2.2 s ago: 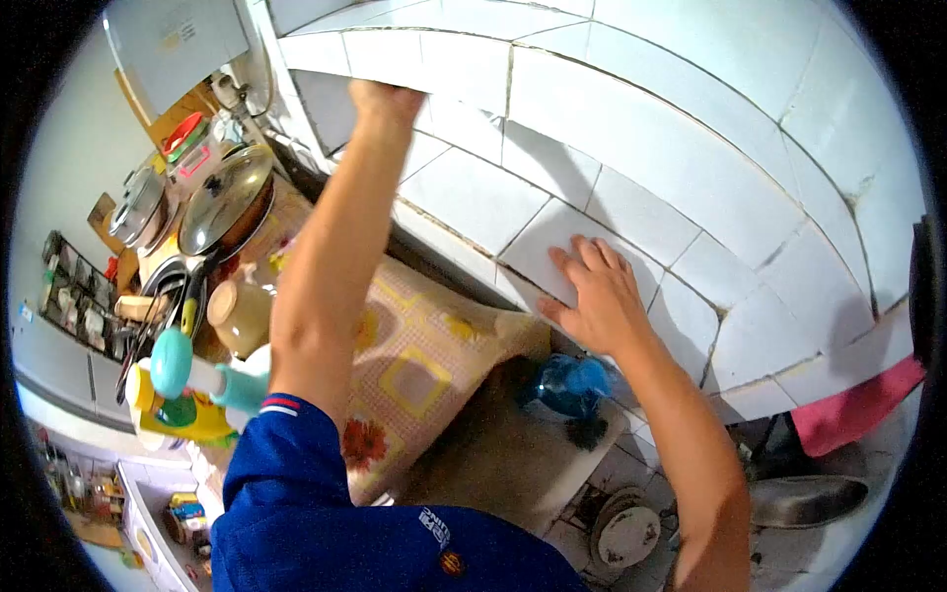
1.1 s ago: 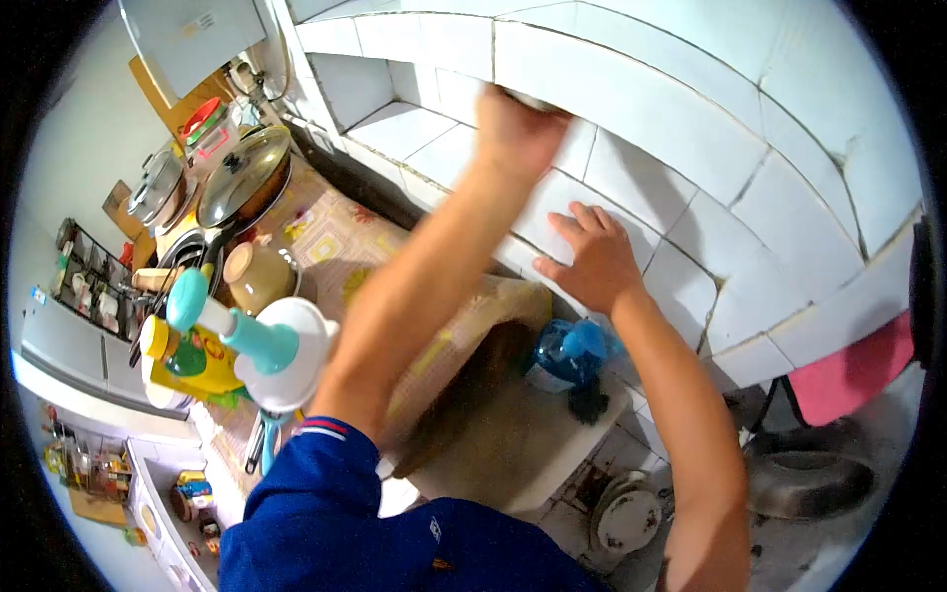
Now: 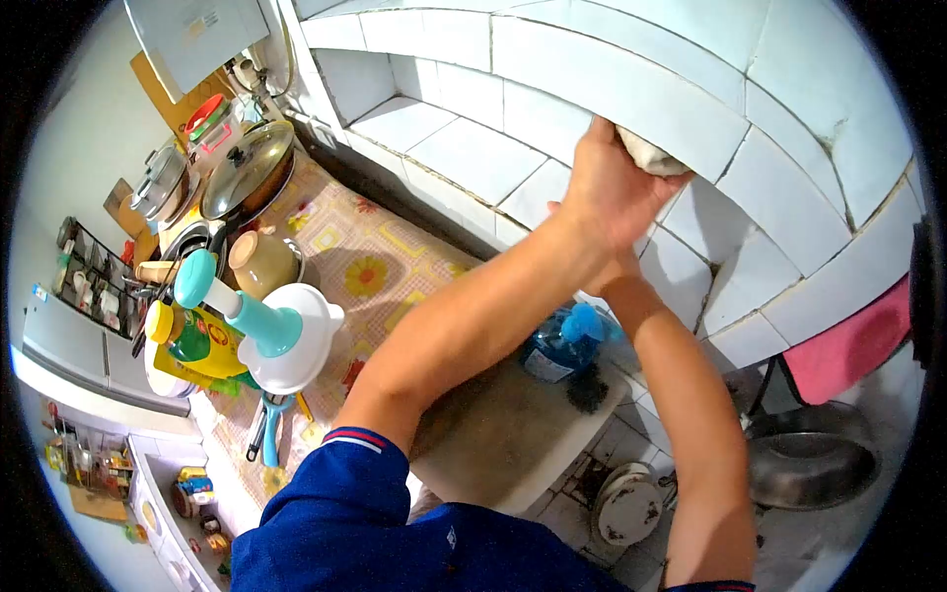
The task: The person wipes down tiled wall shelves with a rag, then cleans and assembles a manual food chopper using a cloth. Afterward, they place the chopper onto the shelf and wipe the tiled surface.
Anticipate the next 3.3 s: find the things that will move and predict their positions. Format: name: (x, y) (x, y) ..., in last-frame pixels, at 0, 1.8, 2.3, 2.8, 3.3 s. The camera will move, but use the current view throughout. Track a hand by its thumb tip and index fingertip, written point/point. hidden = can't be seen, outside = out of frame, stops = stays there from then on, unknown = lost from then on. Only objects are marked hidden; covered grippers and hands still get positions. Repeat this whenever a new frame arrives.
white rag with pink trim: (648, 152) (697, 198) (613, 131) (457, 84) (757, 234)
left hand: (617, 100)/(658, 88) (655, 141)/(706, 136) (562, 83)/(612, 67) (417, 64)/(429, 51) (721, 174)/(764, 170)
right hand: (538, 243)/(552, 194) (547, 254)/(562, 209) (589, 268)/(606, 241) (596, 269)/(616, 247) (596, 273)/(615, 245)

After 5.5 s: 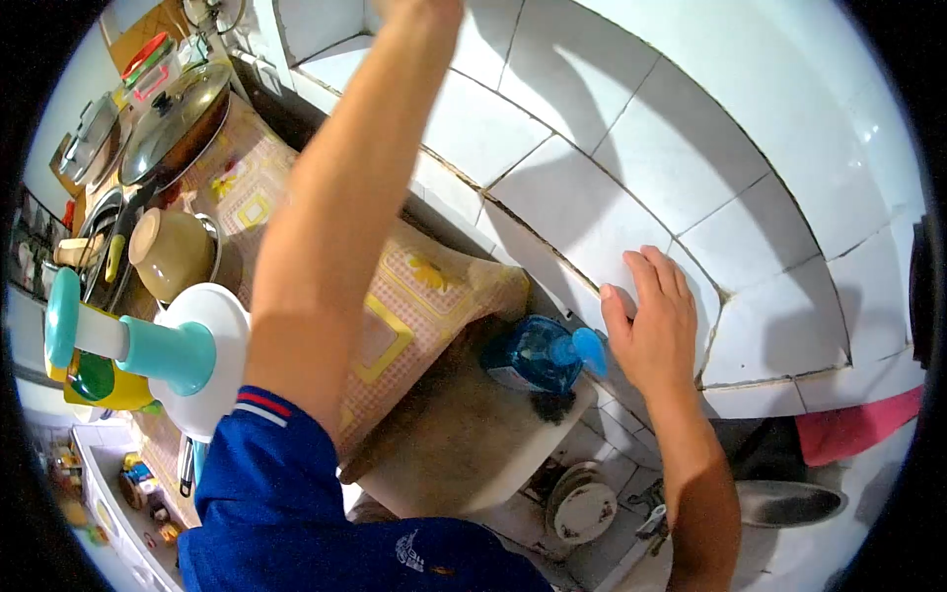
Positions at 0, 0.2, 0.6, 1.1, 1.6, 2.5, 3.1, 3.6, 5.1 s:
white rag with pink trim: hidden hidden (528, 111) (594, 200) (623, 236) (698, 326) (599, 493) (530, 552) outside
left hand: outside (533, 25)/(529, 32) (520, 121)/(516, 122) (567, 241)/(585, 212) (592, 267)/(610, 237) (662, 349)/(682, 336) (582, 510)/(590, 489) (513, 554)/(517, 545) outside
right hand: (611, 291)/(634, 257) (609, 294)/(633, 259) (611, 294)/(637, 259) (615, 296)/(638, 267) (650, 286)/(662, 254) (644, 460)/(656, 428) (598, 499)/(590, 484) (530, 557)/(540, 539) unknown

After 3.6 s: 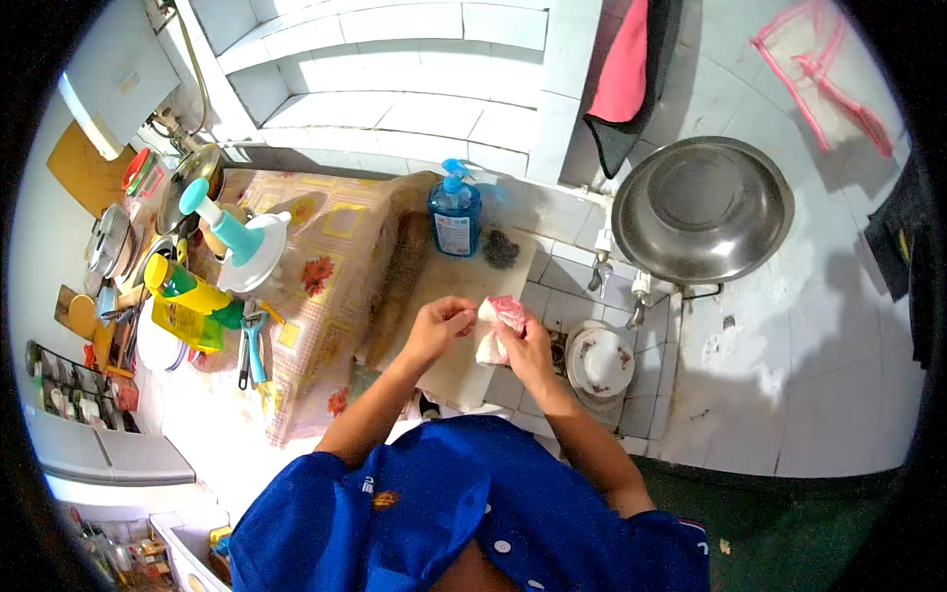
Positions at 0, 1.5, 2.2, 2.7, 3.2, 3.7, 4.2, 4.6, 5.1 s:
white rag with pink trim: (499, 324) outside hidden hidden hidden hidden hidden hidden hidden
left hand: (473, 312)/(478, 311) (497, 583)/(497, 586) (472, 532)/(478, 538) (413, 433)/(417, 429) (338, 391)/(337, 378) (302, 338)/(302, 326) (401, 407)/(409, 396) (436, 516)/(445, 506) (403, 476)/(410, 465)
right hand: (498, 323)/(503, 312) outside (487, 566)/(489, 557) (485, 476)/(487, 470) (502, 416)/(499, 412) (467, 397)/(469, 394) (466, 444)/(471, 439) (495, 518)/(498, 513) (811, 404)/(814, 387)

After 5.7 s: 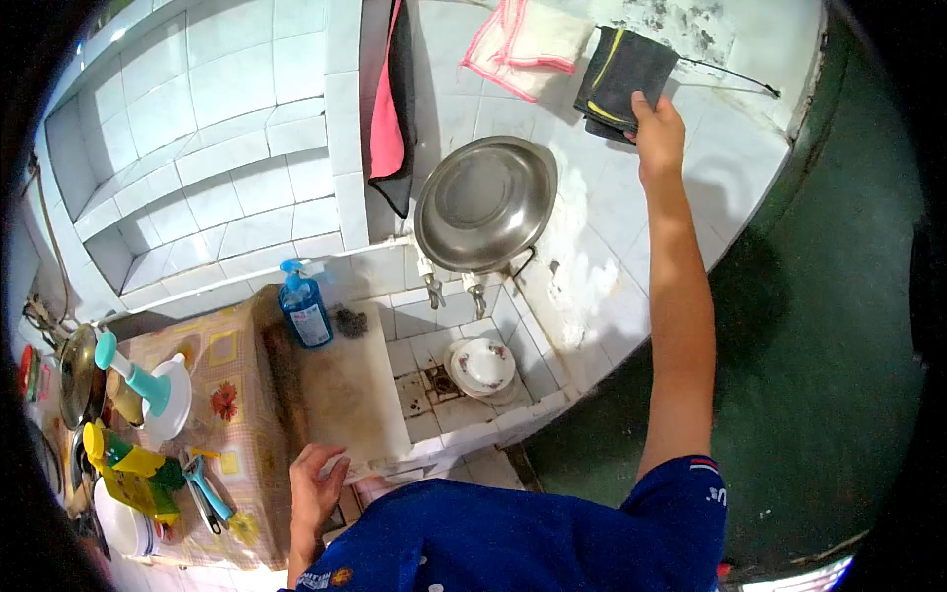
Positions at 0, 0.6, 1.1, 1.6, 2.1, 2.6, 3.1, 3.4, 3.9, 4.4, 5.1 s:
gray cloth with yellow trim: (624, 81) (638, 92) (538, 299) (426, 392) (333, 399) (292, 365) (272, 378) (281, 382) (252, 417) (233, 389) (234, 387)
left hand: (343, 464)/(340, 453) (401, 460)/(397, 449) (437, 393)/(441, 361) (440, 426)/(429, 403) (153, 381)/(123, 386) (157, 366)/(137, 370) (162, 377)/(141, 372) (162, 380)/(146, 380) (160, 377)/(143, 378) (152, 374)/(137, 376) (158, 383)/(142, 380)
right hand: (634, 91)/(628, 95) (654, 116)/(648, 106) (549, 355)/(527, 326) (448, 416)/(438, 393) (341, 402)/(325, 379) (278, 355)/(268, 325) (259, 357)/(251, 344) (268, 362)/(260, 350) (199, 373)/(207, 375) (185, 371)/(183, 347) (184, 368)/(183, 370)

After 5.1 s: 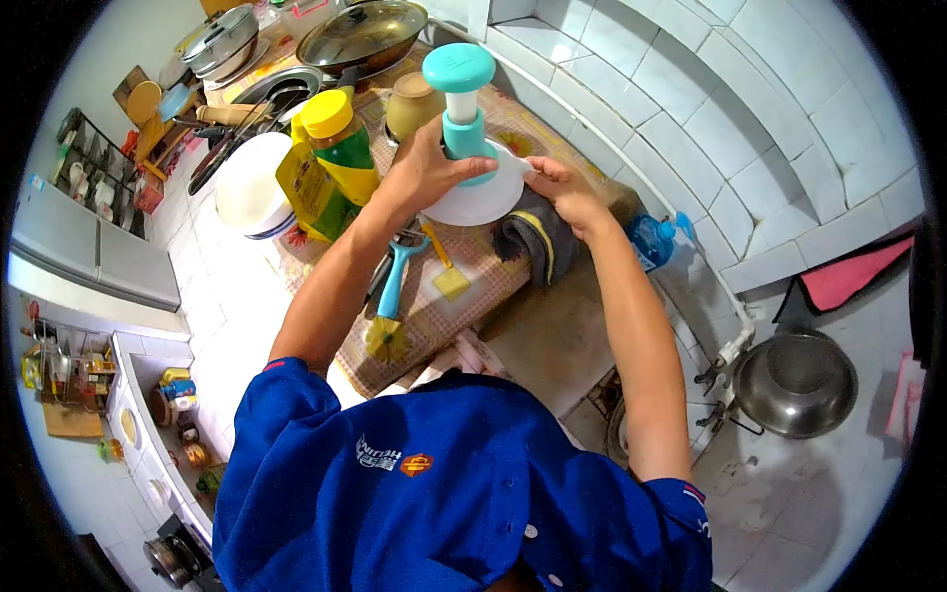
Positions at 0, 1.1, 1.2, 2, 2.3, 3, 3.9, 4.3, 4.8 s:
gray cloth with yellow trim: (536, 238) (561, 296) (561, 299) (567, 249) (497, 163) (588, 139) (554, 226) (562, 245) (538, 241)
teal and white manual food chopper: (468, 155) (508, 214) (513, 215) (508, 215) (503, 241) (509, 212) stops
left hand: (491, 163)/(469, 132) (521, 246)/(505, 182) (523, 243)/(502, 184) (510, 244)/(502, 181) (497, 243)/(494, 201) (511, 240)/(495, 179) (524, 238)/(499, 182) (507, 244)/(503, 187) (503, 239)/(495, 179)
right hand: (522, 175)/(512, 169) (568, 221)/(554, 222) (576, 228)/(562, 229) (590, 225)/(604, 207) (504, 116)/(532, 83) (612, 112)/(627, 87) (542, 218)/(565, 196) (555, 240)/(580, 221) (525, 263)/(557, 234)

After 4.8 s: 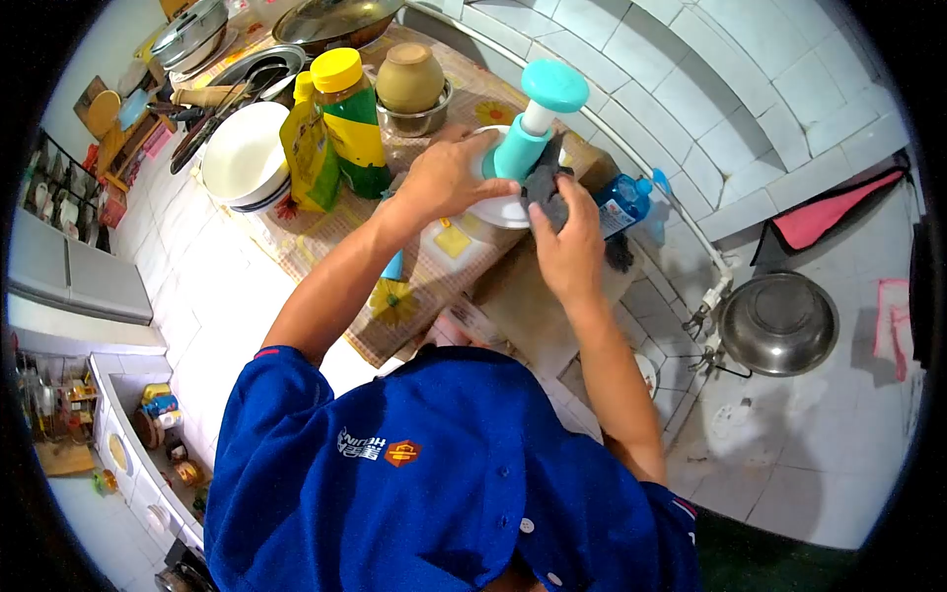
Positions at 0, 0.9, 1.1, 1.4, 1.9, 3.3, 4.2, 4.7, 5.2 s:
gray cloth with yellow trim: (545, 186) (569, 205) (572, 209) (571, 208) (575, 193) (519, 202) (542, 263) (604, 201) (559, 215)
teal and white manual food chopper: (512, 160) (507, 166) (508, 165) (508, 162) (513, 167) (506, 159) (497, 185) (502, 184) (503, 189)
left hand: (509, 188)/(497, 134) (450, 213)/(454, 149) (441, 203)/(453, 163) (443, 185)/(449, 163) (444, 156)/(447, 164) (446, 159)/(451, 161) (460, 138)/(462, 137) (516, 209)/(489, 155) (516, 219)/(495, 159)
right hand: (534, 207)/(561, 180) (573, 181)/(574, 174) (575, 188)/(578, 177) (572, 188)/(576, 177) (575, 193)/(598, 173) (523, 232)/(534, 206) (556, 233)/(556, 224) (598, 170)/(602, 160) (553, 204)/(557, 184)

